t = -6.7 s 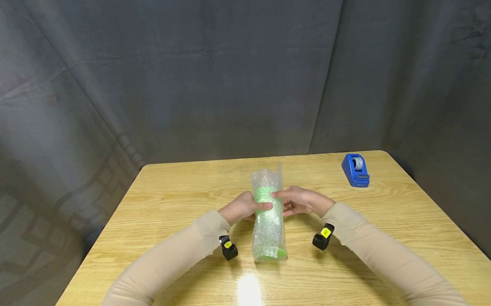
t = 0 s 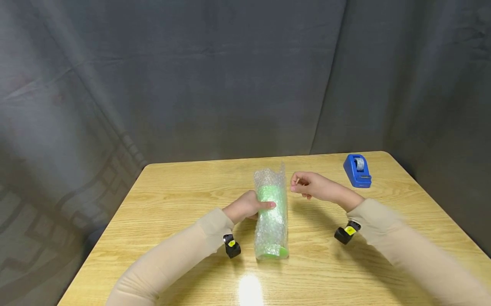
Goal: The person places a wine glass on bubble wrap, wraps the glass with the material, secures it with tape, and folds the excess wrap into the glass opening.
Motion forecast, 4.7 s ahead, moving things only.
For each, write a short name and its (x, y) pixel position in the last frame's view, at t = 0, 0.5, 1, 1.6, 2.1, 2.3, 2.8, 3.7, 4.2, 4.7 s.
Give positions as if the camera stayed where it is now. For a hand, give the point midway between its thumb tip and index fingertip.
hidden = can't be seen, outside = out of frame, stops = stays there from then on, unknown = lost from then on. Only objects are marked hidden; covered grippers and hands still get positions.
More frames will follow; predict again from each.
right hand: (297, 191) (271, 185) (278, 191) (282, 197) (284, 197) (284, 196) (279, 192) (273, 197) stops

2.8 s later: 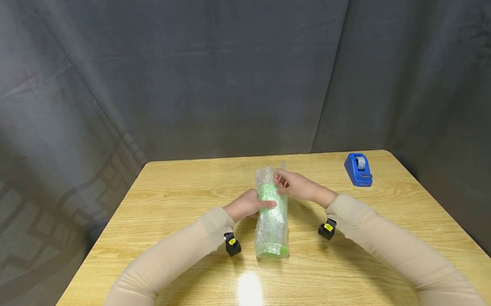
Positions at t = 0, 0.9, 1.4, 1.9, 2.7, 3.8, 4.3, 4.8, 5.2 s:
green glass wrapped in bubble wrap: (272, 217) (273, 217) (272, 217) (273, 217) (273, 217) (273, 217) (273, 216) (273, 216) (277, 167)
left hand: (277, 208) (277, 207) (279, 207) (278, 208) (279, 207) (276, 209) (277, 207) (273, 198) (272, 170)
right hand: (279, 191) (273, 196) (272, 196) (272, 198) (270, 194) (279, 196) (285, 199) (282, 197) (289, 163)

